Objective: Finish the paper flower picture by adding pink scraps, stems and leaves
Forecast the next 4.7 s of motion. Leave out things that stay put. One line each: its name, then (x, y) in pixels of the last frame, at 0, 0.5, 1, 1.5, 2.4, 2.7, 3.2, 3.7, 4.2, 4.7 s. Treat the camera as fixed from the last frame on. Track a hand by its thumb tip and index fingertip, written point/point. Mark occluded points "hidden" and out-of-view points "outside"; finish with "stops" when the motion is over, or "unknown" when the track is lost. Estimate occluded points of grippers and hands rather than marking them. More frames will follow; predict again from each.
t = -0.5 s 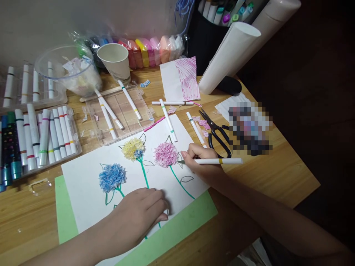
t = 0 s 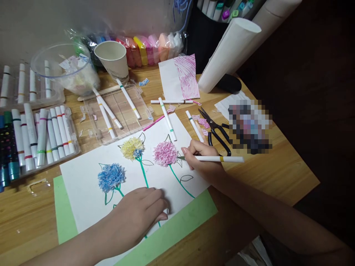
white marker with olive-yellow band: (213, 159) (214, 160) (211, 162) (222, 179) (230, 179) (230, 176) (227, 178) (228, 180) (226, 179) (223, 181)
left hand: (165, 214)/(168, 214) (166, 214)/(167, 217) (166, 213)/(167, 215) (167, 215)/(167, 214) (166, 215)/(167, 213) (166, 214)/(167, 213) (166, 216)/(169, 214) (167, 215)/(168, 213) (166, 215)/(167, 214) (169, 220)/(169, 217)
right hand: (182, 151)/(194, 162) (183, 150)/(195, 162) (180, 155)/(193, 166) (186, 176)/(202, 184) (197, 169)/(213, 180) (196, 166)/(211, 178) (192, 168)/(207, 180) (193, 170)/(207, 183) (190, 170)/(205, 183) (186, 169)/(193, 173)

